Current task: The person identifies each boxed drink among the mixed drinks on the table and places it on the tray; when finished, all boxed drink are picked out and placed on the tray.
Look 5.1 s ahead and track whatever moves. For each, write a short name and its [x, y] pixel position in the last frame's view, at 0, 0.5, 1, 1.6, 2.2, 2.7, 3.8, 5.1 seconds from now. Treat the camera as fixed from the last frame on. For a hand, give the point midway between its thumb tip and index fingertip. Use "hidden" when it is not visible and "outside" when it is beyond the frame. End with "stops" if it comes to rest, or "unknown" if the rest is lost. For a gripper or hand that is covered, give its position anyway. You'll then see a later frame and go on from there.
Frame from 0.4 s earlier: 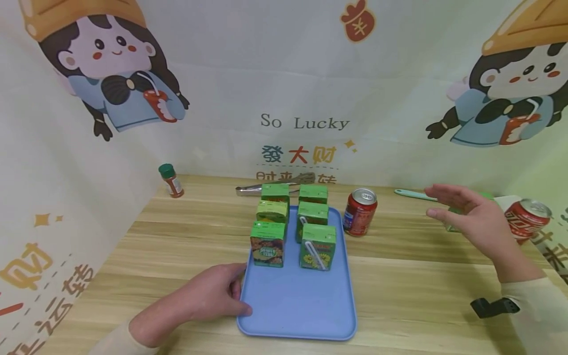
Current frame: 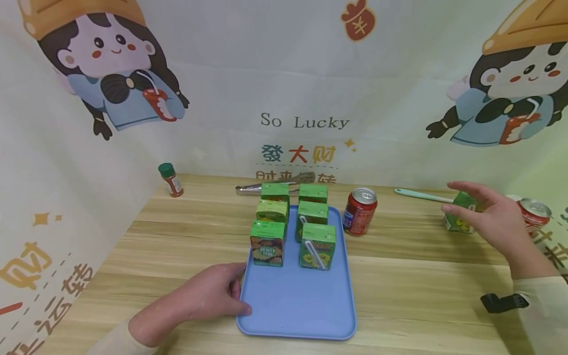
green drink carton with yellow flowers and straw: [463, 213] [463, 213] [464, 211] [464, 212] [463, 214] [461, 216] [456, 219] [388, 240]
right hand: [428, 193] [439, 194] [441, 195] [446, 194] [447, 194] [447, 195] [433, 201] [370, 225]

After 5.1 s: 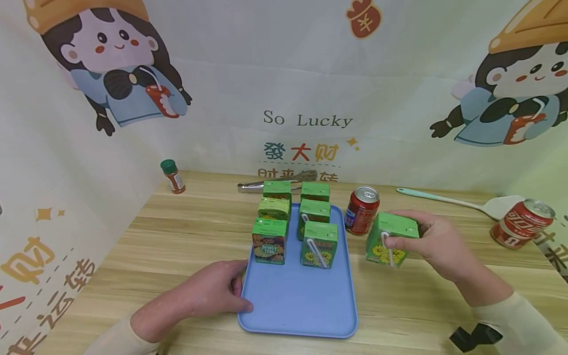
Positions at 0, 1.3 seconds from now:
green drink carton with yellow flowers and straw: [391, 240] [327, 274]
right hand: [372, 224] [308, 261]

